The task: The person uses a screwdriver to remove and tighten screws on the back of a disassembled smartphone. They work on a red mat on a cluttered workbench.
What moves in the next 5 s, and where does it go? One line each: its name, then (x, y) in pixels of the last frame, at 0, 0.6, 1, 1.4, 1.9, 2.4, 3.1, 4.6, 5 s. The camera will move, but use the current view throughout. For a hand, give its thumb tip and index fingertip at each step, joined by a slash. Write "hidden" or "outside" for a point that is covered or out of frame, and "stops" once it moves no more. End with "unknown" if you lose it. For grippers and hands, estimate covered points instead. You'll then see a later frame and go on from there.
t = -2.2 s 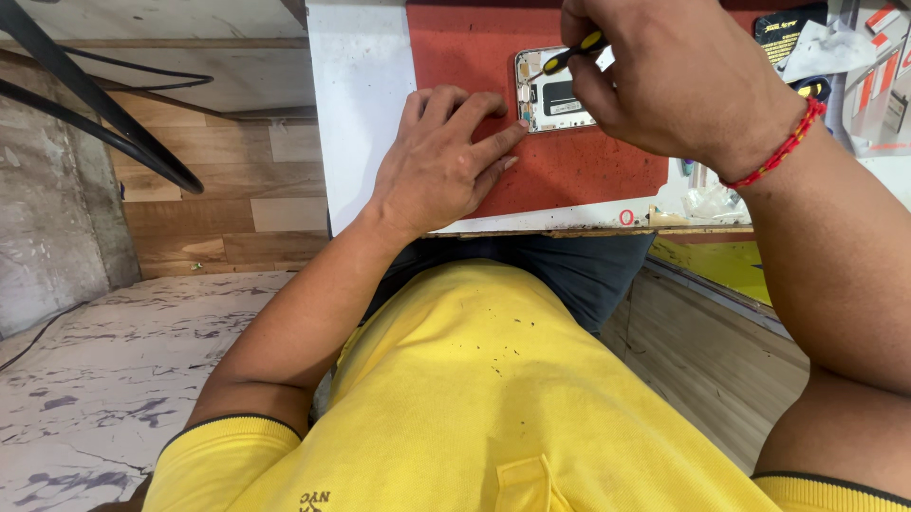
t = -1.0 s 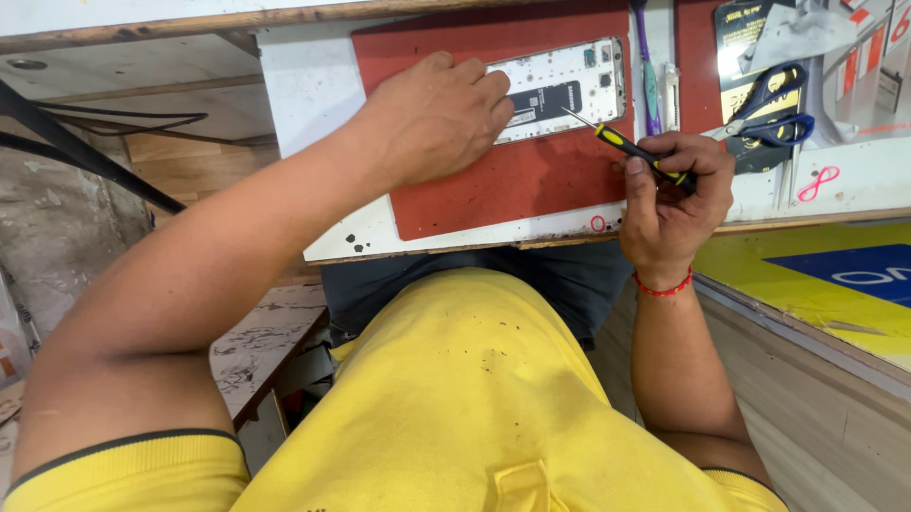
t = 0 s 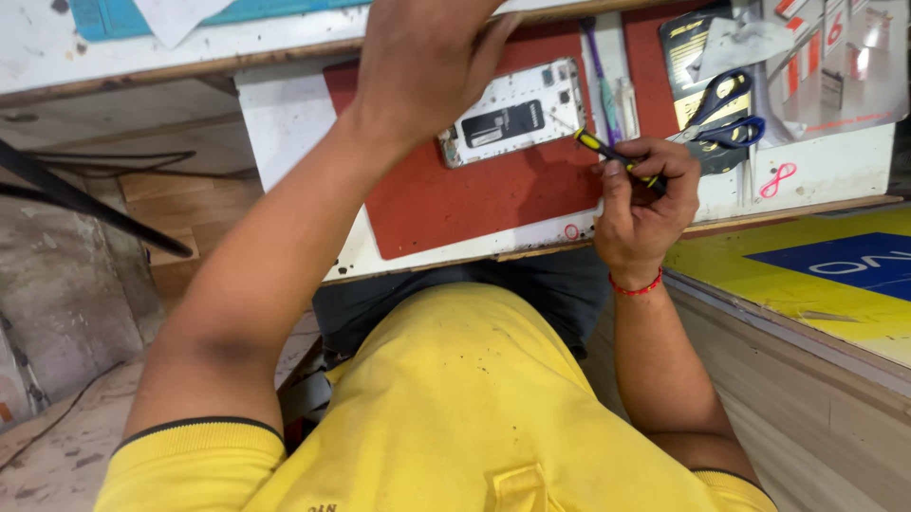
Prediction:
yellow and black screwdriver: (609, 154) (490, 122) (476, 123) (438, 116) (445, 97) (434, 94) (447, 96) (435, 98) (437, 94)
left hand: (499, 28)/(495, 15) (452, 206)/(445, 164) stops
right hand: (617, 159)/(640, 168) (481, 117)/(504, 116) (462, 122)/(482, 121) (449, 121)/(446, 114) (444, 93)/(445, 75) (434, 100)/(433, 81) (450, 99)/(462, 88) (435, 108)/(426, 83) (436, 99)/(436, 75)

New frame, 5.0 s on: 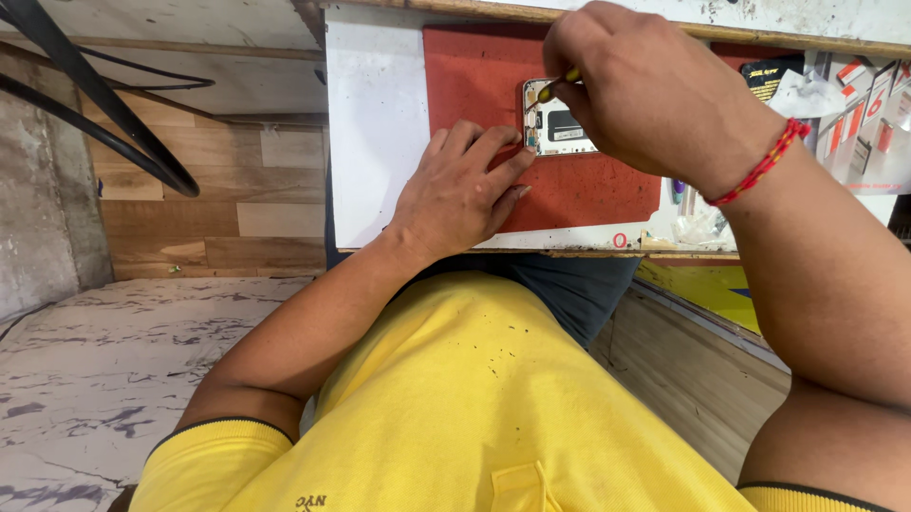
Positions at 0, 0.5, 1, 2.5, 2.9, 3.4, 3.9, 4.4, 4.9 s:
yellow and black screwdriver: (562, 81) (562, 84) (608, 95) (667, 176) (677, 95) (595, 69) (584, 71) (551, 50) (555, 43)
right hand: (559, 85)/(569, 61) (563, 90)/(570, 67) (612, 89)/(637, 76) (665, 190)/(685, 205) (675, 97)/(756, 65) (581, 68)/(649, 60) (565, 72)/(629, 61) (536, 95)/(578, 29) (538, 134)/(571, 25)

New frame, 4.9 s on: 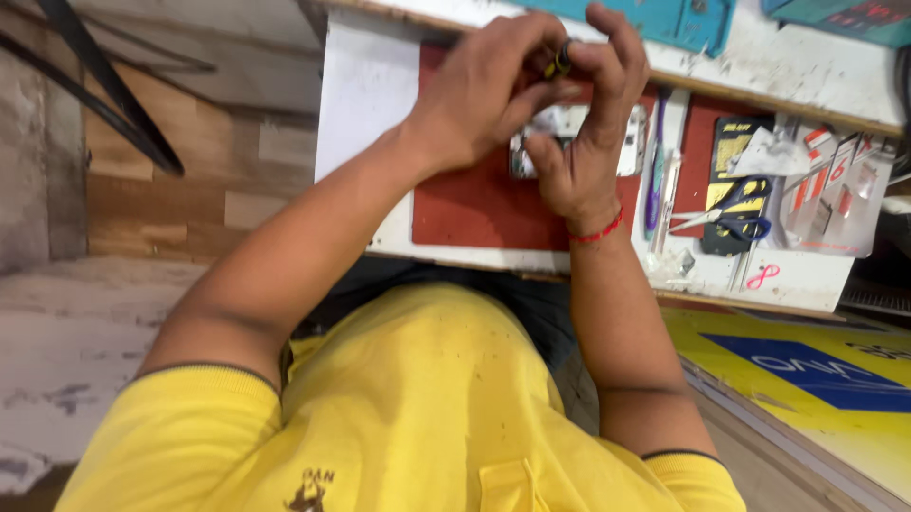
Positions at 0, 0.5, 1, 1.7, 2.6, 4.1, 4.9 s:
yellow and black screwdriver: (557, 63) (550, 68) (550, 60) (554, 77) (551, 108) (634, 215) (651, 211)
opened smartphone: (578, 141) (578, 141) (578, 141) (578, 141) (553, 168) (550, 178) (550, 178)
left hand: (563, 91)/(557, 53) (554, 96)/(533, 63) (549, 95)/(539, 60) (519, 150)/(517, 52) (500, 209)/(497, 125) (485, 127)/(484, 126) (583, 114)/(578, 100)
right hand: (533, 144)/(572, 48) (542, 176)/(571, 52) (551, 176)/(571, 49) (529, 80)/(583, 43) (539, 123)/(548, 104) (639, 224)/(658, 225) (653, 218)/(670, 234)

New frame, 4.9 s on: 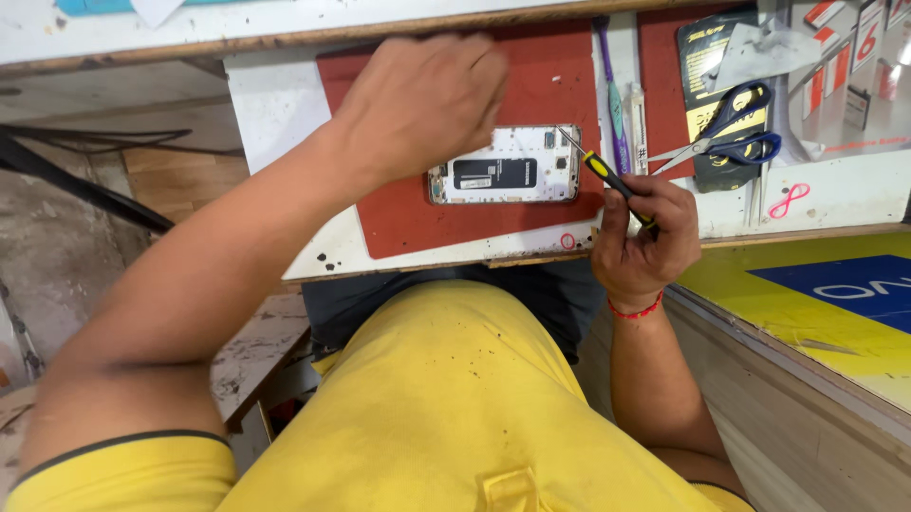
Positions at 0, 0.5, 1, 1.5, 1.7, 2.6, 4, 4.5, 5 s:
yellow and black screwdriver: (609, 176) (614, 172) (610, 172) (561, 148) (555, 150) (546, 148) (542, 111) (576, 143) (572, 135)
right hand: (615, 184)/(636, 199) (620, 179)/(637, 193) (612, 179)/(626, 190) (555, 145)/(577, 161) (551, 148)/(574, 163) (543, 148)/(567, 166) (548, 114)/(563, 108) (584, 143)/(608, 146) (588, 125)/(581, 138)

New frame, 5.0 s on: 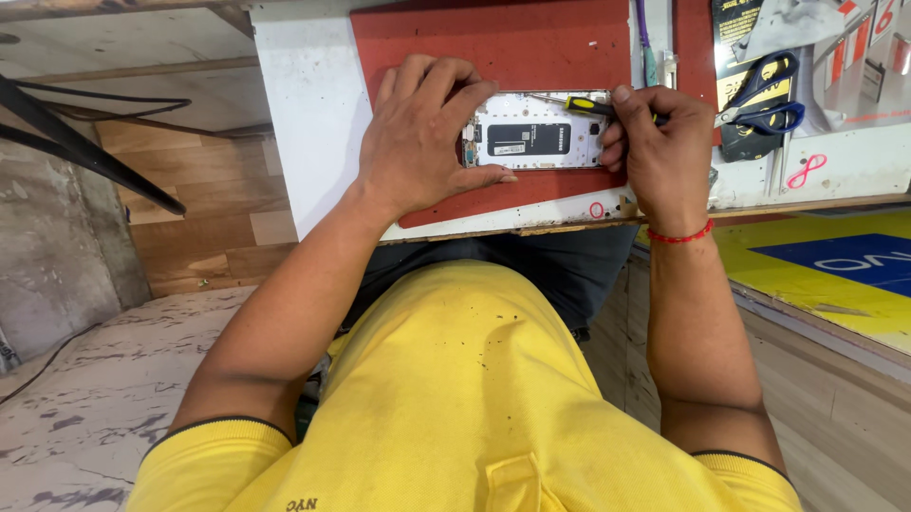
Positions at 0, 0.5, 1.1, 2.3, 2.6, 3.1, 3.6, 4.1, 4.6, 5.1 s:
yellow and black screwdriver: (601, 108) (598, 110) (620, 122) (643, 153) (651, 150) (690, 151) (685, 110) (590, 128) (569, 119) (591, 107)
opened smartphone: (537, 131) (535, 131) (539, 132) (539, 132) (550, 138) (535, 68) (512, 101) (521, 117) stops
left hand: (504, 184)/(491, 91) (506, 187)/(490, 90) (507, 90)/(509, 92) (523, 122)/(516, 87) (514, 172)/(506, 104) (507, 98)/(526, 81) (491, 113)/(493, 96) (493, 125)/(493, 111) stops
right hand: (618, 97)/(609, 111) (615, 94)/(613, 115) (651, 107)/(627, 142) (670, 155)/(653, 162) (685, 165)/(665, 168) (720, 174)/(695, 173) (708, 139)/(693, 125) (602, 135)/(602, 126) (584, 118)/(580, 109) (607, 107)/(601, 101)

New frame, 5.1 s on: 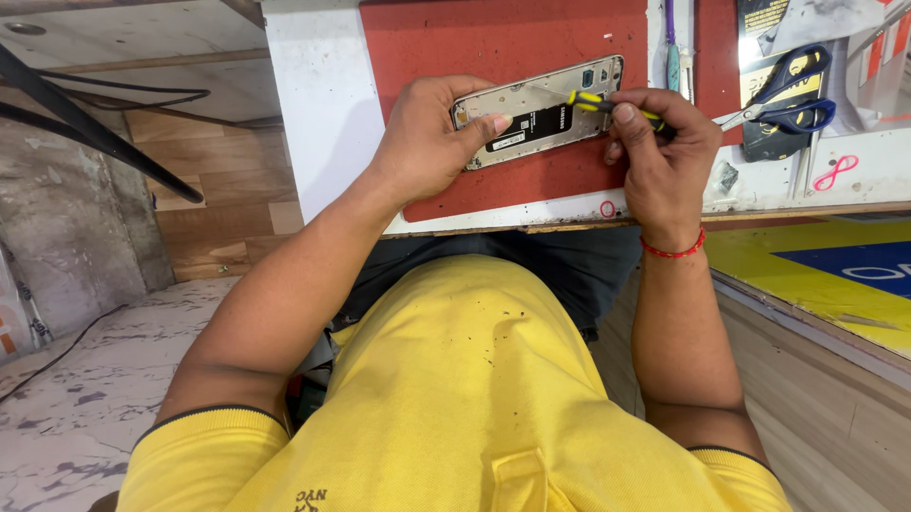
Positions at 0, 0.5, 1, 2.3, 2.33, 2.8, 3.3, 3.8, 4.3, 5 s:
yellow and black screwdriver: (604, 105) (601, 105) (602, 103) (714, 61) (714, 61) (706, 85) (699, 107) (693, 126) (687, 139) (614, 173)
opened smartphone: (538, 112) (539, 116) (539, 115) (582, 126) (583, 126) (540, 107) (538, 109) (533, 112) (533, 109) (541, 99)
left hand: (506, 120)/(503, 104) (506, 123)/(506, 107) (506, 125)/(507, 108) (532, 165)/(542, 139) (532, 166)/(543, 140) (507, 119)/(491, 90) (527, 142)/(496, 77) (518, 162)/(507, 70) (487, 163)/(471, 81) (490, 164)/(476, 71)
right hand: (620, 104)/(614, 98) (615, 98)/(605, 98) (630, 81)/(619, 114) (566, 145)/(634, 130) (566, 145)/(635, 130) outside outside (700, 129)/(704, 124) (696, 155)/(700, 155) (615, 168)/(637, 174)

